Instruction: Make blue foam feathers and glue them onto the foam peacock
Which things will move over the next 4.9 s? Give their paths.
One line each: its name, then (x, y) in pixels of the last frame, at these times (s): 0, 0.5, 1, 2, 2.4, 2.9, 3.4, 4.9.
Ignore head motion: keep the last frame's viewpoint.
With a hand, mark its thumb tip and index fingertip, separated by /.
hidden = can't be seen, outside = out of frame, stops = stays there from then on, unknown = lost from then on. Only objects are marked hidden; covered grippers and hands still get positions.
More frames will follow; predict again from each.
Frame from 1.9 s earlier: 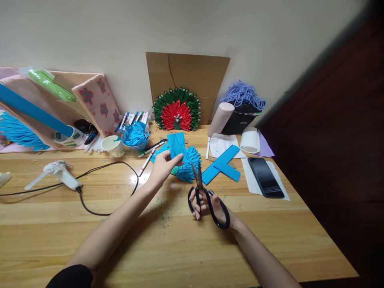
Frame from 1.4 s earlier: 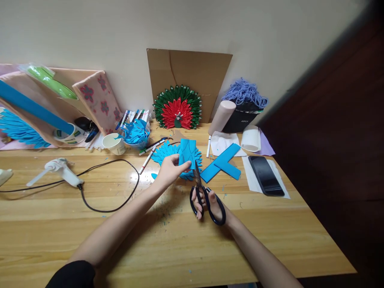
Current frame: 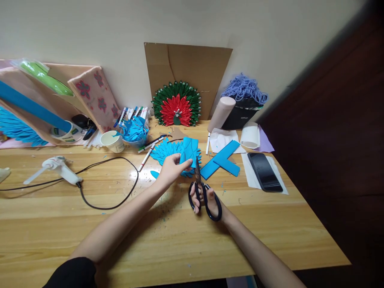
blue foam sheet with traced outlines: (190, 150) (191, 150) (194, 154) (199, 156) (200, 157) (194, 167) stops
left hand: (194, 159)/(178, 165) (194, 160)/(179, 165) (197, 163)/(181, 166) (197, 162)/(190, 168) (198, 163)/(190, 169) (191, 155)/(186, 161) (190, 154)/(186, 158) (195, 162)/(190, 165)
right hand: (212, 190)/(192, 195) (201, 189)/(193, 194) (205, 190)/(193, 193) (206, 187)/(194, 191) (209, 186)/(195, 190) (203, 190)/(194, 194) (199, 193)/(194, 196) (202, 188)/(194, 193)

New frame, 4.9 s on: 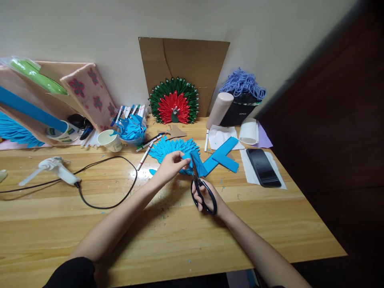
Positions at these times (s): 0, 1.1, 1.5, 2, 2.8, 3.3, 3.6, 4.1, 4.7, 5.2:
black-handled scissors: (198, 182) (196, 184) (206, 175) (217, 172) (225, 166) (215, 171) (200, 181) stops
blue foam sheet with traced outlines: (191, 166) (191, 166) (190, 157) (207, 158) (207, 169) (181, 136) (181, 136) (191, 145) stops
pointed blue foam feather piece: (187, 158) (161, 176) (149, 185) (149, 185) (149, 185) (149, 185) hidden hidden hidden hidden
left hand: (193, 160)/(188, 162) (161, 180)/(156, 180) (185, 146)/(181, 147) (201, 153)/(201, 147) (205, 173)/(199, 174) (184, 141)/(179, 145) (185, 142)/(180, 145) (192, 150)/(186, 153) (192, 149)/(186, 152) (195, 152)/(189, 156)
right hand: (200, 185)/(193, 190) (196, 189)/(193, 193) (211, 176)/(200, 184) (204, 170)/(200, 174) (207, 168)/(212, 165) (210, 174)/(208, 178) (220, 182)/(196, 191) (213, 185)/(195, 191) (205, 187)/(195, 189) (207, 184)/(196, 188)

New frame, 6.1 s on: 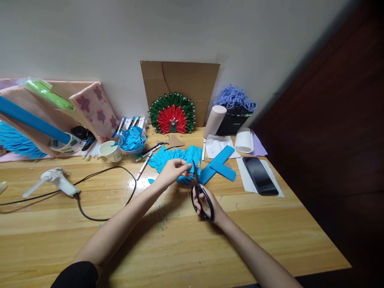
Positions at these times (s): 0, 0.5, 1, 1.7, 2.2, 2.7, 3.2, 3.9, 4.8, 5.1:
blue foam sheet with traced outlines: (194, 156) (198, 159) (184, 175) stops
small blue foam feather piece: hidden hidden (195, 161) (194, 165) (193, 165) (187, 163) (186, 163) (184, 162) (187, 164) (188, 166)
right hand: (201, 194)/(193, 197) (204, 194)/(194, 197) (208, 192)/(193, 197) (208, 191)/(194, 196) (205, 192)/(195, 195) (206, 196)/(193, 200) (207, 196)/(193, 201) (200, 193)/(194, 199) (203, 195)/(193, 199) (200, 194)/(193, 199)

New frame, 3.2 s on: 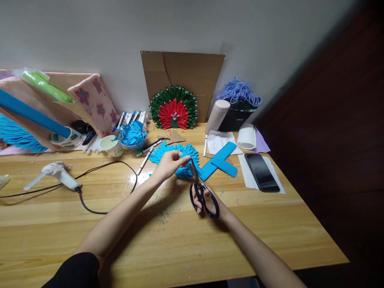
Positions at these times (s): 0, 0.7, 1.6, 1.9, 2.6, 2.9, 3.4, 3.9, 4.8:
blue foam sheet with traced outlines: (185, 171) (185, 171) (185, 171) (185, 171) (185, 171) (185, 171) (185, 171) (185, 171) (178, 156)
small blue foam feather piece: (188, 158) (186, 157) (189, 160) (190, 162) (190, 164) (191, 166) (188, 174) (154, 180) (154, 180)
left hand: (192, 157)/(185, 162) (191, 154)/(187, 160) (194, 158)/(189, 163) (195, 160)/(190, 165) (194, 163)/(189, 168) (195, 162)/(190, 167) (190, 171)/(187, 175) (164, 168)/(171, 161) (186, 158)/(182, 153)
right hand: (208, 191)/(193, 196) (201, 188)/(195, 194) (205, 191)/(194, 195) (201, 189)/(194, 194) (203, 191)/(194, 194) (205, 192)/(193, 195) (200, 188)/(195, 193) (207, 186)/(198, 191) (219, 190)/(196, 194)

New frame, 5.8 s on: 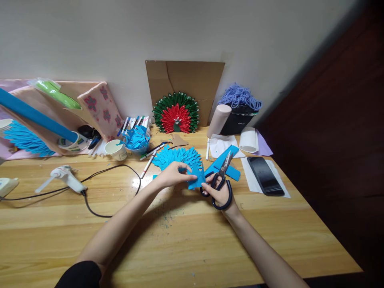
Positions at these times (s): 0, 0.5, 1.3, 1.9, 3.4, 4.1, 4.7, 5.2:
black-handled scissors: (220, 178) (224, 177) (201, 191) (202, 190) (202, 189) (202, 189) (206, 186) (202, 190)
blue foam sheet with traced outlines: (196, 179) (200, 172) (188, 160) (188, 160) (193, 165) (188, 166) (197, 163) hidden
left hand: (198, 177)/(192, 178) (204, 178)/(189, 180) (192, 163)/(184, 167) (192, 163)/(186, 166) (195, 168)/(187, 171) (193, 164)/(187, 169) (200, 169)/(198, 181) (188, 158)/(187, 163)
right hand: (202, 183)/(209, 181) (204, 180)/(212, 181) (214, 188)/(195, 200) (209, 188)/(197, 199) (213, 189)/(196, 198) (205, 190)/(198, 198) (208, 187)/(201, 194) (208, 192)/(198, 198)

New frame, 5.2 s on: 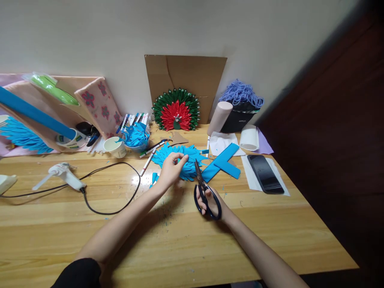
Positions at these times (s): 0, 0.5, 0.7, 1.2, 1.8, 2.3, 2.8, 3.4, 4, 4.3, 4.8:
black-handled scissors: (202, 188) (201, 190) (200, 190) (201, 189) (201, 189) (200, 188) (200, 188) (201, 188) (205, 184) (209, 181) (210, 179)
small blue foam feather piece: (188, 161) (191, 163) (191, 163) (190, 162) (191, 165) (191, 165) (191, 166) (192, 167) (157, 173) hidden hidden
left hand: (188, 156)/(187, 161) (190, 158)/(187, 167) (190, 158)/(185, 168) (193, 160)/(185, 167) (192, 162)/(186, 170) (191, 162)/(187, 170) (192, 164)/(185, 170) (194, 165)/(186, 172) (161, 172)/(156, 173) (194, 165)/(190, 164) (198, 159)/(193, 160)
right hand: (208, 190)/(197, 196) (212, 191)/(196, 199) (209, 191)/(196, 199) (206, 191)/(197, 197) (212, 192)/(196, 199) (206, 192)/(196, 198) (204, 191)/(196, 198) (205, 191)/(197, 197) (212, 185)/(200, 192) (216, 181)/(203, 190) (202, 177)/(202, 184)

